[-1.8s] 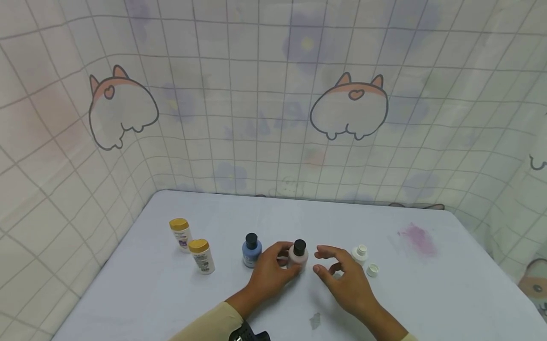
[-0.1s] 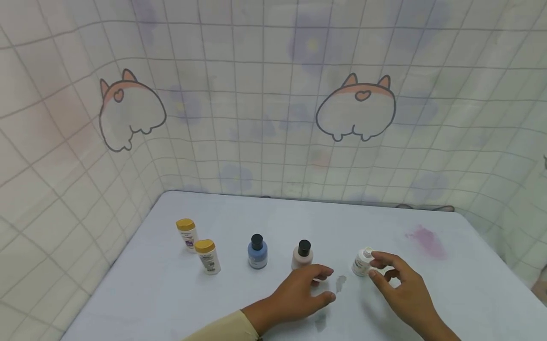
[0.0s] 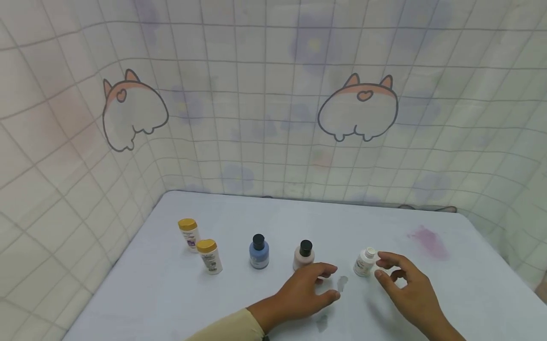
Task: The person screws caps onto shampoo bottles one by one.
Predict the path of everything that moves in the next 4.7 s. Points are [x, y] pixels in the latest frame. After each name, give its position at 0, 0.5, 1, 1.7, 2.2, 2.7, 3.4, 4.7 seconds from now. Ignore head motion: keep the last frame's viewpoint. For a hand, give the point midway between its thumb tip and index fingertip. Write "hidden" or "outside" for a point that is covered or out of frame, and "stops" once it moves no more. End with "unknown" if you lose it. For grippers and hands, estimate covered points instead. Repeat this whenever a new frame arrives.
small white bottle: [365, 262] [365, 262] [365, 262] [365, 262] [365, 262] [365, 261] [365, 268] [352, 282]
small white bottle cap: [381, 274] [381, 274] [381, 274] [381, 274] [382, 273] [382, 274] [383, 273] [368, 274]
left hand: [335, 277] [345, 269] [349, 264] [355, 258] [361, 256] [362, 255] [364, 263] [350, 278]
right hand: [372, 260] [379, 261] [379, 262] [375, 266] [376, 268] [375, 268] [376, 268] [362, 268]

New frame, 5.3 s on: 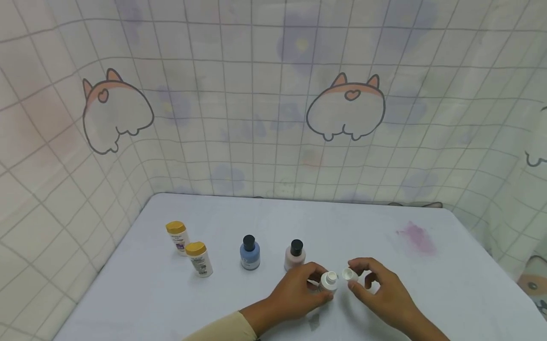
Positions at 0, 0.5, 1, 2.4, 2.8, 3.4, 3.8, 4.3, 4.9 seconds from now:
small white bottle: [328, 282] [323, 284] [321, 286] stops
small white bottle cap: [350, 275] [339, 277] [336, 278] [327, 281] stops
left hand: [329, 279] [323, 281] [322, 282] stops
right hand: [345, 270] [336, 275] [332, 275] [321, 277] stops

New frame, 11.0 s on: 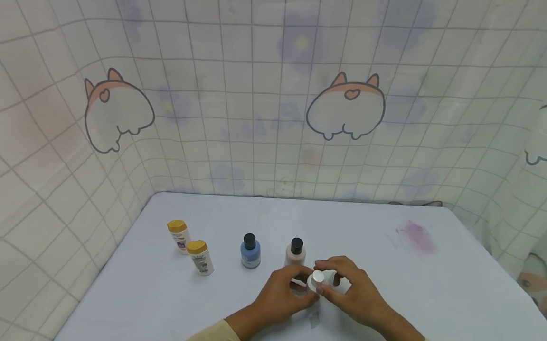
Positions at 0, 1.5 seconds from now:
small white bottle: [315, 283] [294, 280]
small white bottle cap: [318, 277] [296, 272]
left hand: [315, 280] [295, 276]
right hand: [315, 273] [333, 266]

